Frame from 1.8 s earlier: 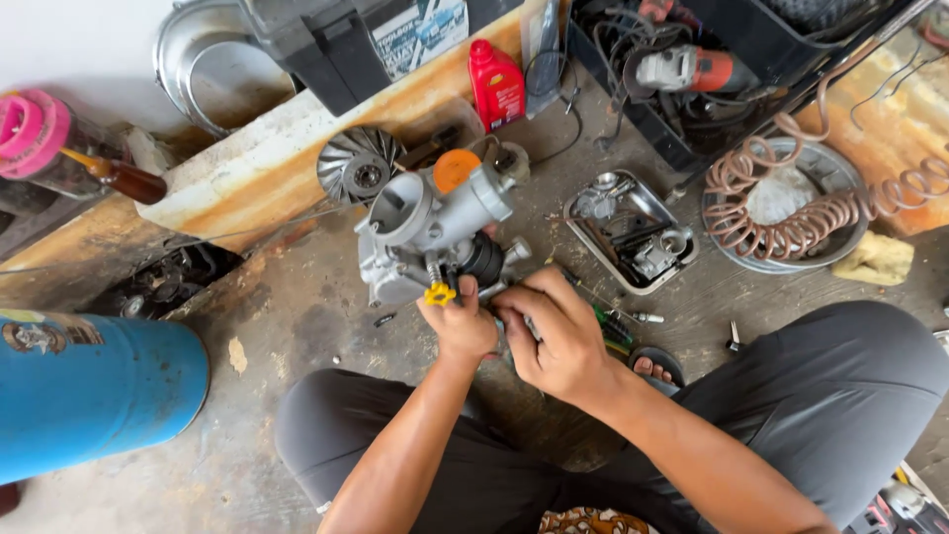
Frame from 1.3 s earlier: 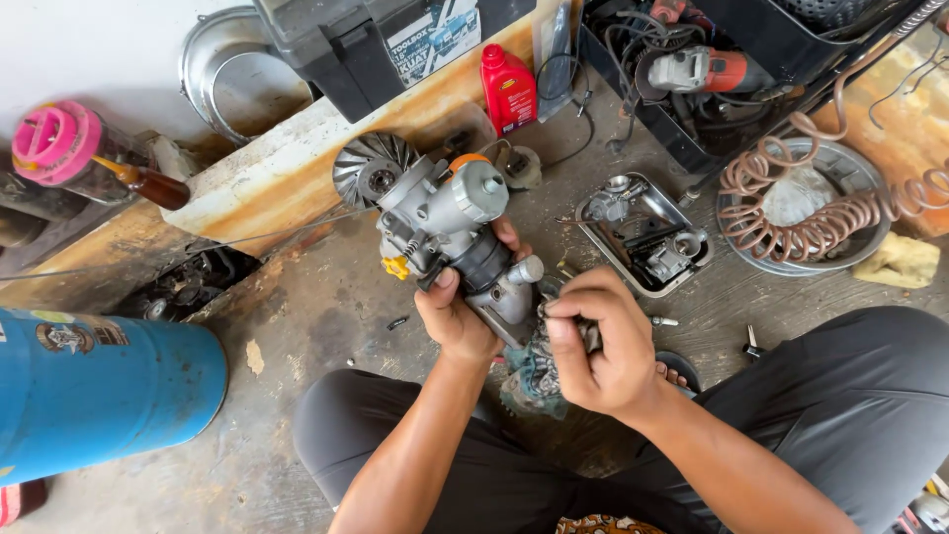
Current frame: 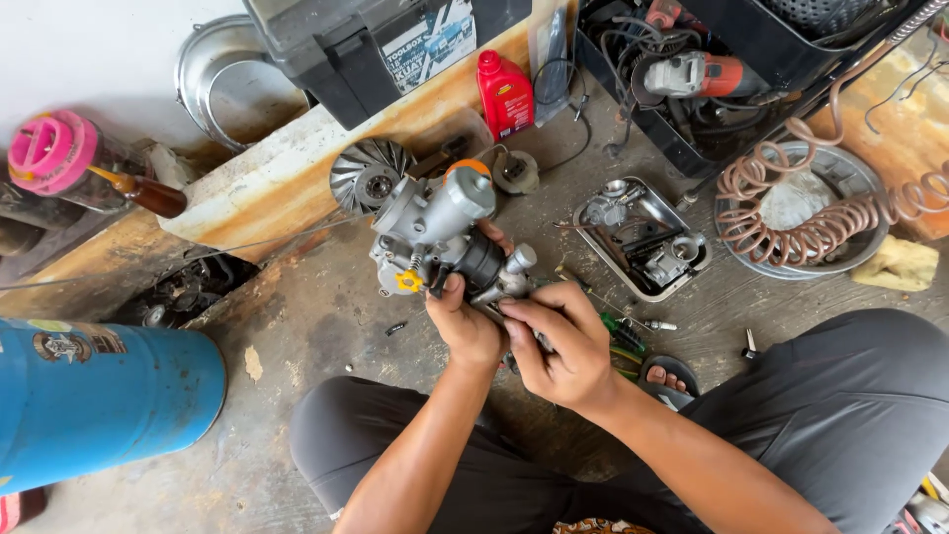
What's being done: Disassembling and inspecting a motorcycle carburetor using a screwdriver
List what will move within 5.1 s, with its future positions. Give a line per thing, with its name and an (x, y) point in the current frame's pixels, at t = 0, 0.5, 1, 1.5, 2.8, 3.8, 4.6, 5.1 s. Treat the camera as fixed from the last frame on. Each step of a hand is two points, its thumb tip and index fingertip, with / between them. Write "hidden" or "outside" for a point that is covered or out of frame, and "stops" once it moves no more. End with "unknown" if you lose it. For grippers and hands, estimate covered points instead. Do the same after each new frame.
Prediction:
silver carburetor with intake manifold and yellow knob: (449, 240) (452, 243) (451, 233) (453, 227) (493, 250) (524, 251) (519, 260) (510, 242)
dirty grey and teal rag: (540, 344) (556, 337) (568, 295) (577, 307) (604, 281) (590, 295) stops
left hand: (451, 287)/(473, 232) (428, 275)/(465, 222) (423, 262)/(464, 223) (428, 255)/(457, 213) (490, 252)/(470, 229) (508, 268)/(494, 221) (514, 270)/(497, 229) (525, 268)/(475, 224)
right hand: (510, 317)/(501, 304) (601, 265)/(584, 255) (514, 330)/(501, 329) (587, 242)/(571, 230) (588, 203)/(588, 206) (553, 279)/(553, 219) (554, 275)/(550, 225) (548, 281)/(556, 179)

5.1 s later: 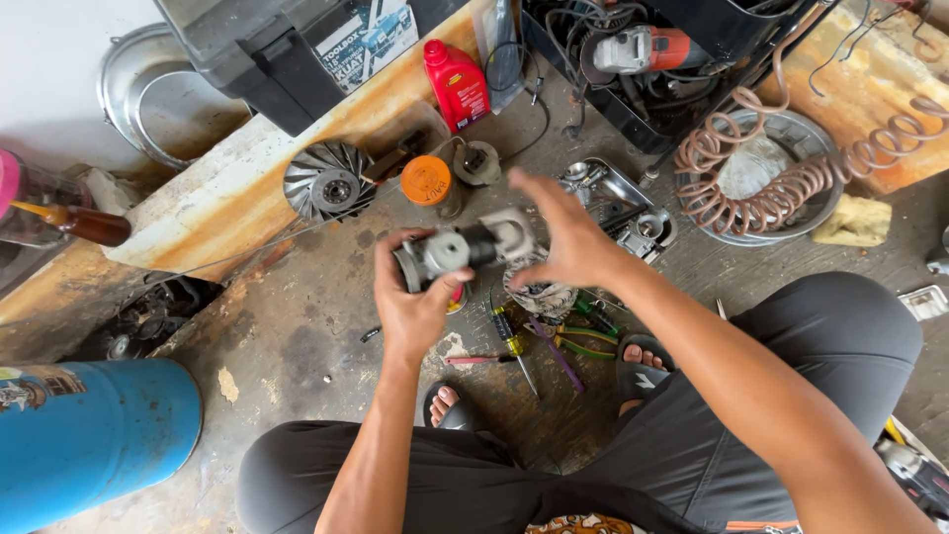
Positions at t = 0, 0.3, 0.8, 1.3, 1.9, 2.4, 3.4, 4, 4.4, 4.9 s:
silver carburetor with intake manifold and yellow knob: (460, 251) (435, 253) (428, 255) (430, 255) (386, 248) (425, 250) (543, 279) stops
dirty grey and teal rag: (543, 297) (530, 275) (495, 243) (494, 219) (484, 245) (477, 242) stops
left hand: (477, 277)/(422, 233) (442, 282)/(389, 238) (446, 283)/(381, 248) (449, 277)/(383, 258) (359, 250)/(361, 263) (368, 243)/(393, 253) (575, 336)/(510, 268) (585, 342)/(514, 277) stops
right hand: (508, 282)/(506, 175) (561, 304)/(541, 279) (505, 235)/(515, 244) (474, 263)/(480, 249) (496, 239)/(507, 230) (515, 210)/(499, 215) (537, 290)/(534, 215) (532, 290)/(521, 240) stops

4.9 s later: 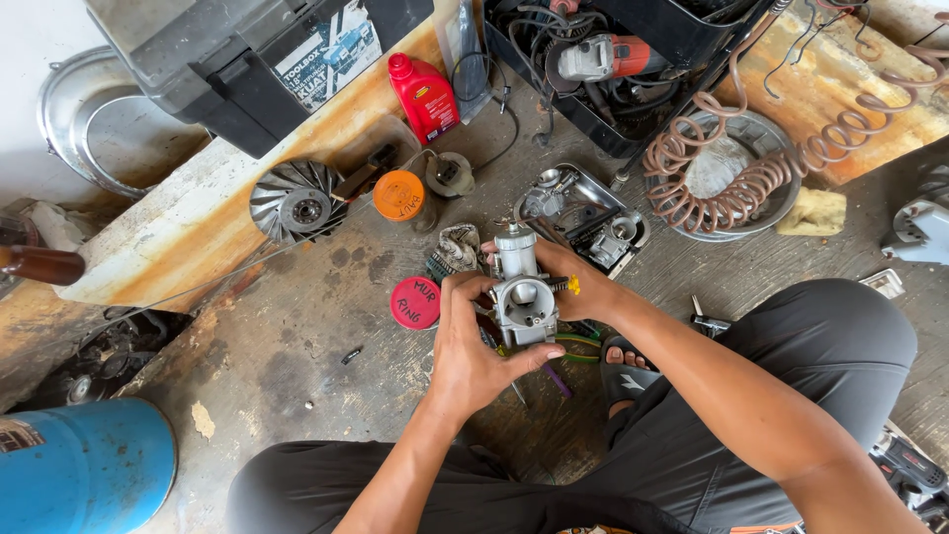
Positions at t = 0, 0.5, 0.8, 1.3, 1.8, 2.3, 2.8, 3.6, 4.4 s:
silver carburetor with intake manifold and yellow knob: (522, 286) (544, 270) (541, 274) (553, 271) (536, 280) (529, 303) (521, 318) (532, 311) (518, 345)
left hand: (558, 353)/(491, 286) (440, 272)/(453, 266) (476, 287)/(477, 256) (496, 296)/(488, 267) (523, 315)/(502, 244) (508, 249)/(517, 232) (503, 254)/(518, 241) (447, 301)/(461, 264) (440, 332)/(475, 293)
right hand: (506, 304)/(491, 256) (510, 308)/(489, 248) (513, 309)/(490, 246) (517, 307)/(492, 237) (522, 304)/(513, 247) (530, 296)/(514, 254) (517, 319)/(500, 274) (550, 353)/(537, 333) (540, 365)/(525, 326)

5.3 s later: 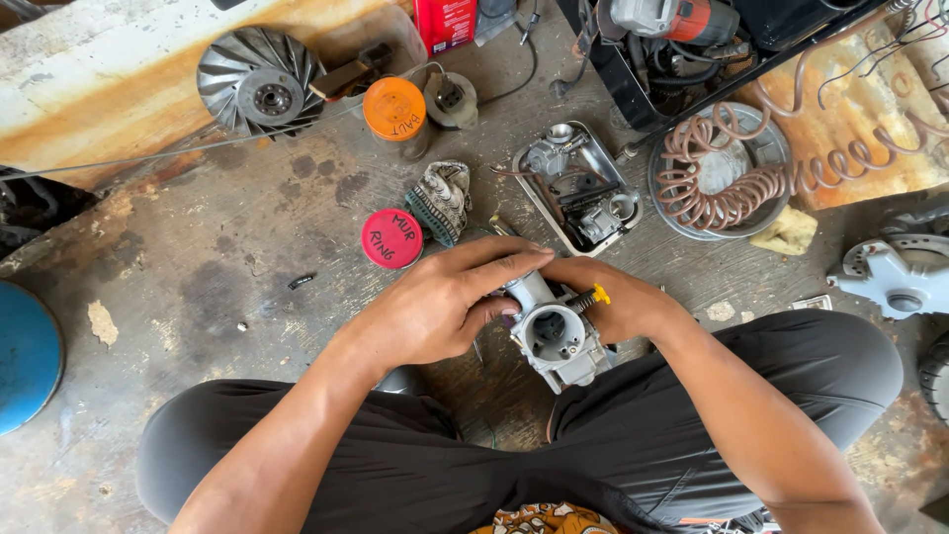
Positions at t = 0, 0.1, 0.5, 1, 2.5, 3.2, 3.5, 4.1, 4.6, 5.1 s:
silver carburetor with intake manifold and yellow knob: (553, 326) (555, 327) (555, 328) (563, 335) (563, 337) (585, 327) (583, 329) (581, 321) stops
left hand: (515, 305)/(544, 258) (517, 305)/(547, 257) (520, 306)/(548, 258) (529, 319)/(560, 275) (527, 322)/(552, 278) (511, 339)/(543, 279) (509, 335)/(527, 279) (515, 327)/(525, 272) (519, 320)/(526, 276) (522, 318)/(529, 279)
right hand: (562, 341)/(530, 279) (563, 343)/(531, 279) (562, 341)/(534, 277) (587, 351)/(537, 275) (596, 346)/(546, 274) (619, 326)/(560, 278) (624, 316)/(563, 278) (620, 302)/(557, 265) (616, 294)/(549, 256) (621, 291)/(550, 261)

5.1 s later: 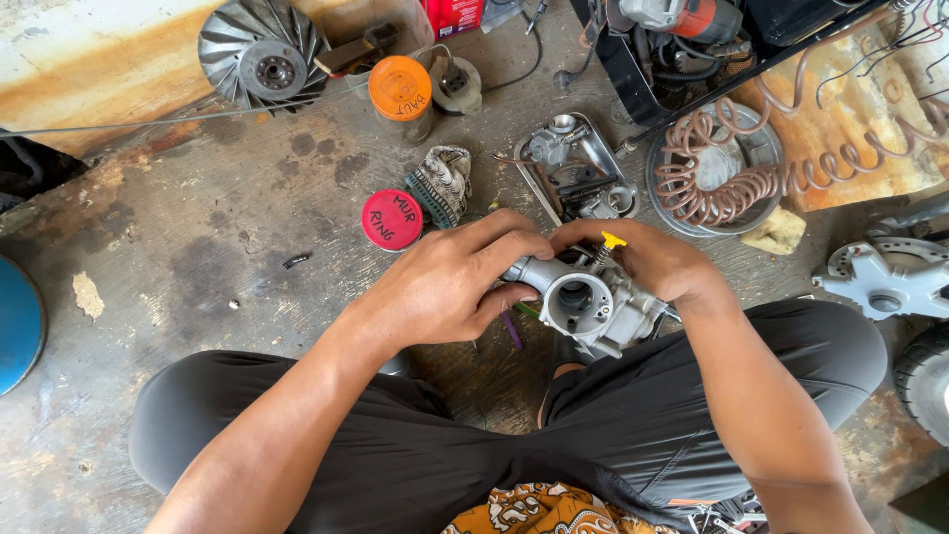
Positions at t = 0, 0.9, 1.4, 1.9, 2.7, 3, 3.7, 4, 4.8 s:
silver carburetor with intake manifold and yellow knob: (587, 300) (583, 303) (581, 305) (521, 245) (545, 188) (556, 181) (550, 178) (550, 176) (497, 146)
left hand: (534, 295)/(543, 256) (531, 295)/(543, 259) (530, 295)/(543, 259) (485, 211)/(516, 171) (523, 257)/(493, 181) (527, 241)/(504, 178) (519, 242)/(498, 180) (517, 238)/(496, 175) (341, 102)/(336, 52)
right hand: (621, 278)/(554, 246) (619, 287)/(557, 248) (604, 296)/(555, 248) (560, 248)/(555, 198) (589, 203)/(611, 161) (595, 204)/(653, 143) (588, 219)/(657, 128) (584, 218)/(653, 131) (511, 187)/(528, 143)

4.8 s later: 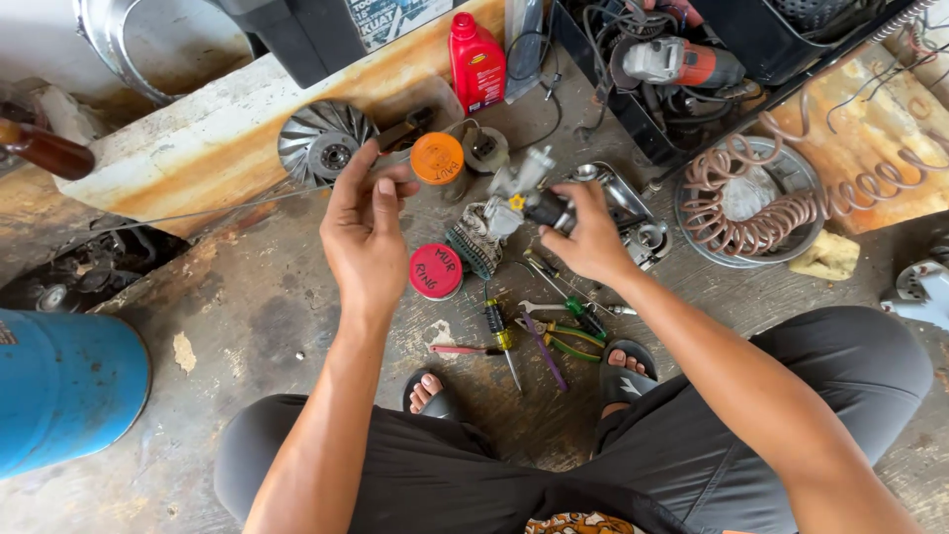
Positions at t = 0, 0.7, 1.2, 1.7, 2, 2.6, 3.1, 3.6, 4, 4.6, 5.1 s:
silver carburetor with intake manifold and yellow knob: (528, 197) (467, 217) (473, 203) (410, 209) (396, 232) (566, 247) (656, 194) (636, 193) (652, 193) (658, 202) (659, 208)
dirty grey and teal rag: (480, 237) (480, 237) (480, 237) (480, 237) (480, 237) (480, 237) (480, 237) (480, 237) (480, 237) (480, 237) (499, 220)
left hand: (384, 183)/(378, 148) (345, 191)/(362, 181) (376, 196)/(387, 187) (424, 206)/(411, 224) (415, 217)/(411, 235) (531, 232)/(505, 237) (602, 204)/(575, 201) (601, 218)/(575, 204) (607, 227)/(582, 203) (599, 252)/(579, 212) (495, 254)/(497, 219)
right hand: (545, 232)/(556, 191) (494, 245)/(500, 205) (506, 236)/(504, 194) (468, 244)/(449, 198) (470, 237)/(445, 189) (600, 244)/(603, 205) (716, 202)/(718, 187) (725, 206)/(727, 191) (722, 216)/(725, 203) (713, 223)/(715, 212) (782, 198)/(741, 195)

